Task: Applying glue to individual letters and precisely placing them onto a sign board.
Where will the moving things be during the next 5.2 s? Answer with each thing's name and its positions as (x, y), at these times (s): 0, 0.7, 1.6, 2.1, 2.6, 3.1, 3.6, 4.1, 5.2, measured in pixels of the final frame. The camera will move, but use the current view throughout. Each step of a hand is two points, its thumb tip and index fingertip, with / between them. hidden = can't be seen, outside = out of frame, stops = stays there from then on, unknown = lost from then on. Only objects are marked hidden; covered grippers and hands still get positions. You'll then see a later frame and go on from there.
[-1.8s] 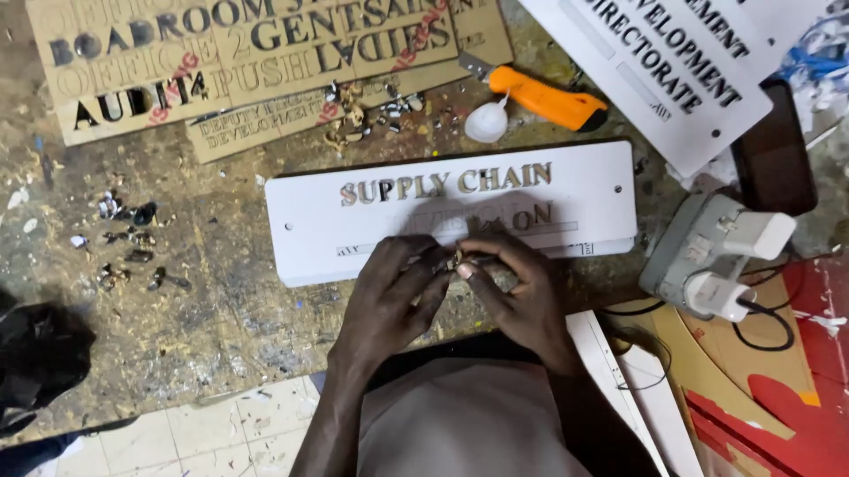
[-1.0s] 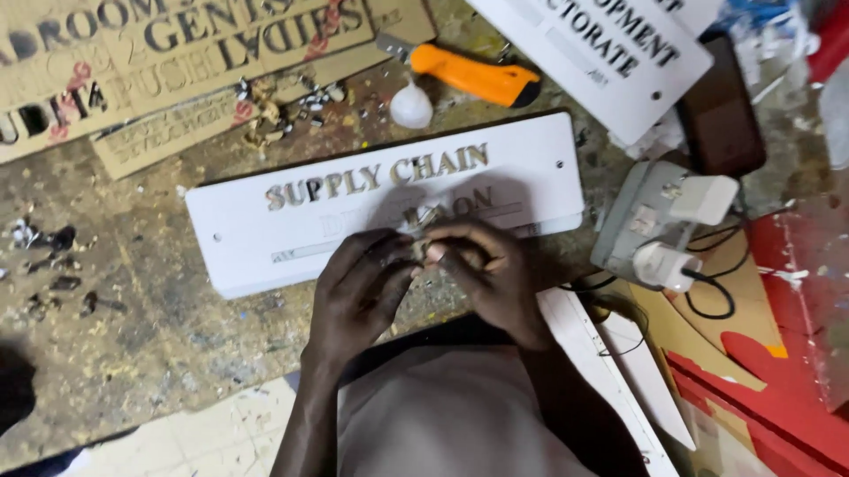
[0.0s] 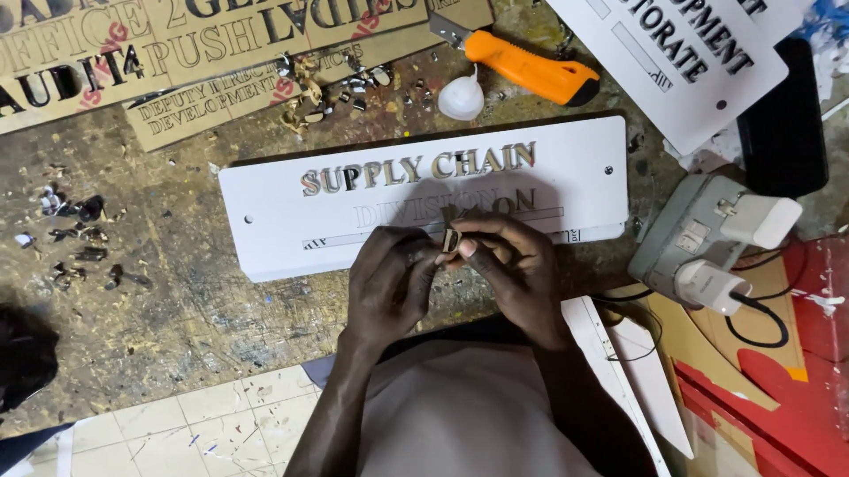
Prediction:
gold letter D: (451, 241) (446, 240) (447, 240) (446, 238) (442, 239) (439, 236) (416, 252) (393, 269) (328, 239)
translucent glue bottle: (460, 97) (460, 97) (460, 97) (460, 97) (460, 97) (460, 97) (460, 97) (460, 97) (480, 125)
left hand: (439, 251)/(441, 247) (432, 251)/(439, 252) (430, 255)/(435, 253) (430, 251)/(434, 242) (430, 248)/(434, 241) (428, 247)/(428, 243) (403, 268)/(398, 245) (386, 284)/(382, 269) (322, 263)/(308, 231)
right hand: (462, 246)/(454, 223) (468, 239)/(455, 222) (460, 252)/(450, 219) (458, 253)/(453, 222) (454, 253)/(448, 227) (450, 252)/(446, 224) (428, 267)/(421, 236) (405, 281)/(393, 251) (457, 155)/(490, 74)

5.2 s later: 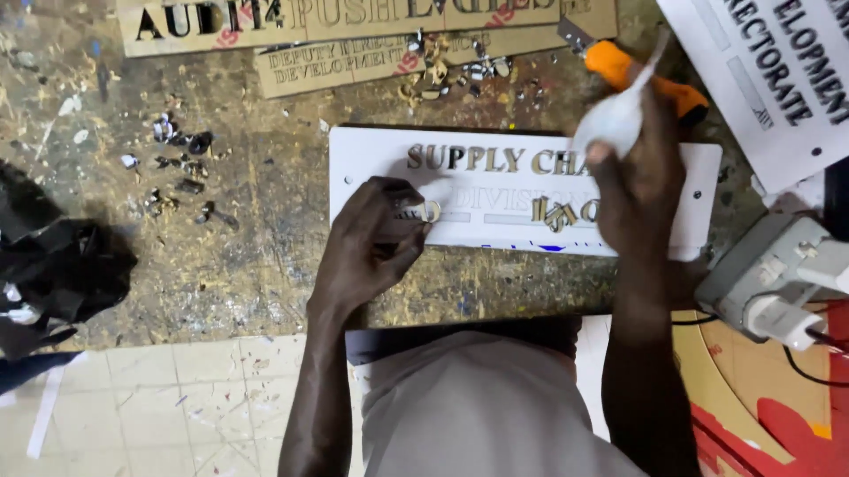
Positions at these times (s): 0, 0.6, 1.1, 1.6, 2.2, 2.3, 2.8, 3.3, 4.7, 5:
gold letter D: (431, 211) (446, 257) (441, 207) (439, 192) (429, 194) (428, 197) (428, 198) (433, 197) stops
translucent glue bottle: (610, 126) (575, 219) (583, 238) (556, 235) (554, 232) stops
left hand: (421, 232)/(414, 199) (438, 277)/(441, 251) (433, 226)/(428, 203) (444, 207)/(433, 183) (430, 209)/(417, 185) (428, 214)/(416, 190) (424, 216)/(418, 190) (430, 213)/(427, 189) stops
right hand: (598, 147)/(639, 78) (575, 240)/(585, 191) (572, 256)/(591, 229) (543, 245)/(563, 227) (544, 236)/(563, 220) (544, 236)/(563, 220) (542, 236)/(559, 219) (540, 241)/(559, 223) (536, 231)/(559, 213) (537, 235)/(563, 216)

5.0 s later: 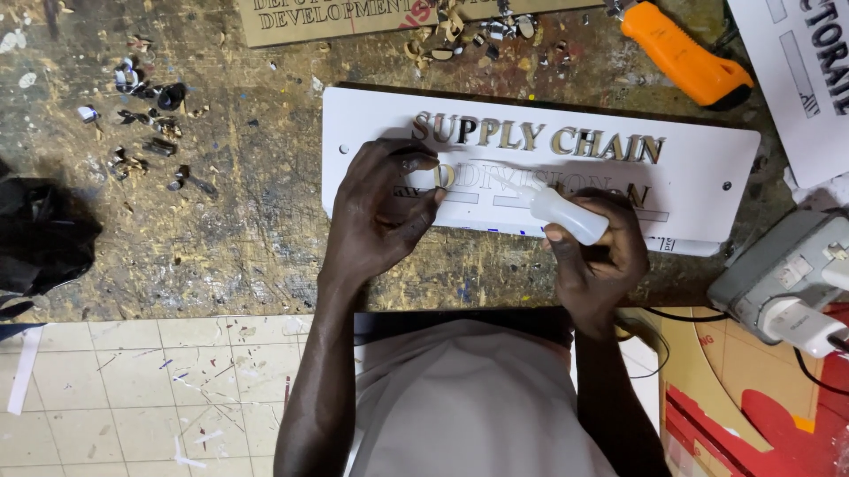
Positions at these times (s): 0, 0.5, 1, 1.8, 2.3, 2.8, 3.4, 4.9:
translucent glue bottle: (570, 216) (574, 218) (576, 218) (580, 225) (576, 226) (582, 222) (580, 221) (612, 65)
right hand: (552, 225)/(581, 206) (560, 222)/(586, 205) (564, 220)/(588, 205) (568, 229)/(588, 213) (561, 232)/(582, 214) (568, 230)/(587, 215) (569, 224)/(589, 211) (659, 90)/(708, 58)

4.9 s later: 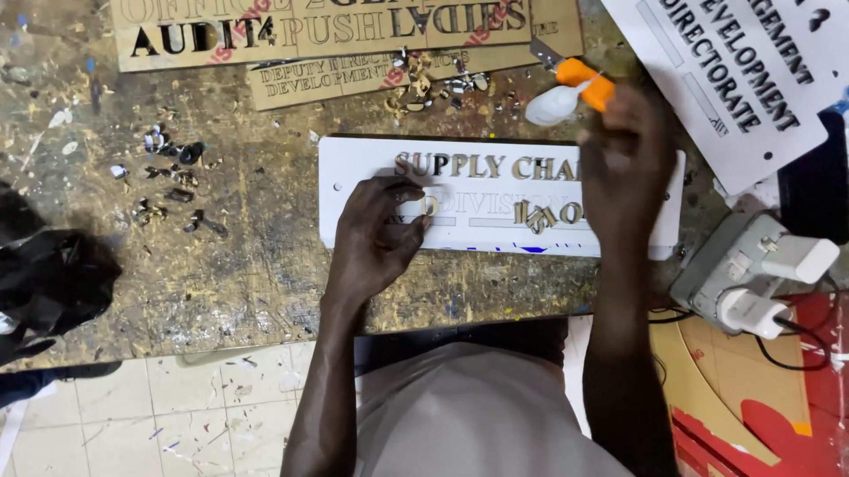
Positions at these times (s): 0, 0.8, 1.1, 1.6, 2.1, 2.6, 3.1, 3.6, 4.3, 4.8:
gold letter D: (430, 205) (436, 210) (439, 211) (448, 200) (444, 200) (445, 201) (442, 199) stops
left hand: (425, 219)/(419, 195) (432, 222)/(431, 200) (434, 223)/(434, 199) (421, 208)/(432, 193) (419, 201)/(431, 192) (418, 204)/(431, 192) (423, 206)/(429, 191) stops
right hand: (589, 120)/(618, 93) (445, 215)/(434, 194) (444, 215)/(436, 193) (449, 206)/(445, 181) (449, 206)/(445, 180) stops

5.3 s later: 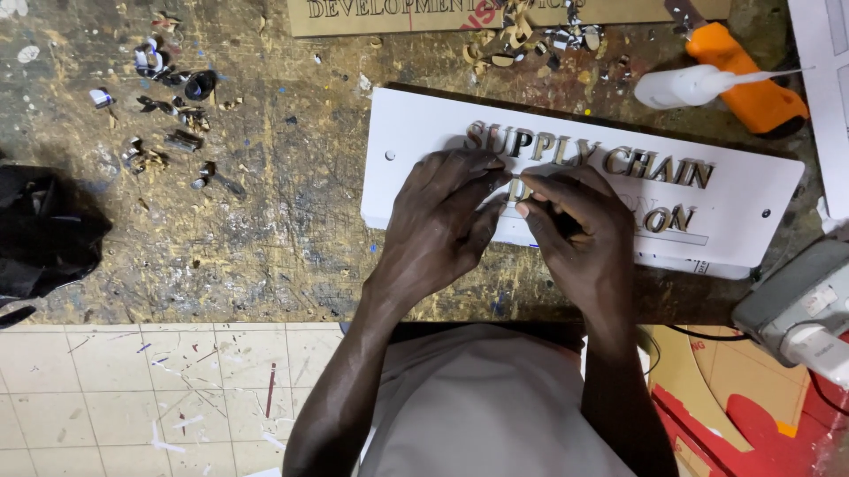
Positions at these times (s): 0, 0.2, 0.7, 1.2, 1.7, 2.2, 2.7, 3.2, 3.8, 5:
left hand: (504, 202)/(511, 176) (506, 204)/(513, 178) (503, 203)/(513, 183) (505, 204)/(515, 185) (506, 203)/(516, 186) (506, 191)/(514, 178) (518, 187)/(507, 187) (514, 187)/(504, 187) (513, 185)/(508, 180) (511, 193)/(510, 185)
right hand: (520, 202)/(525, 168) (521, 201)/(523, 168) (520, 203)/(524, 167) (530, 198)/(524, 167) (534, 185)/(530, 178) (533, 185)/(529, 179) (535, 183)/(528, 179) (557, 208)/(524, 202) (567, 230)/(531, 211) (636, 213)/(622, 188)

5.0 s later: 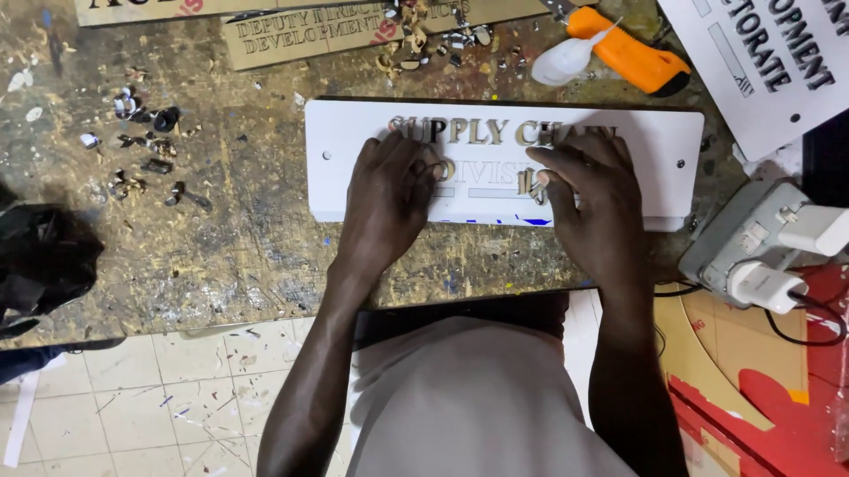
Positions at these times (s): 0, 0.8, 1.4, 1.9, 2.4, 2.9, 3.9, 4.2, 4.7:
translucent glue bottle: (562, 62) (562, 62) (562, 62) (562, 62) (562, 62) (562, 62) (593, 201) (584, 208) (569, 206)
gold letter I: (523, 182) (534, 179) (494, 179) (464, 184) (460, 196) (455, 202) (440, 176) (451, 217) (441, 194)
left hand: (432, 172)/(430, 165) (437, 172)/(440, 167) (484, 193)/(487, 168) (454, 189)/(460, 174) (449, 208)/(459, 189) (455, 217)/(453, 188) (440, 190)/(440, 160) (449, 228)/(451, 208) (440, 211)/(439, 186)
right hand: (545, 173)/(525, 152) (533, 191)/(526, 167) (497, 189)/(500, 159) (484, 195)/(477, 167) (472, 201)/(483, 152) (571, 141)/(581, 120) (571, 210)/(605, 184) (572, 219)/(594, 199) (556, 215)/(573, 199)

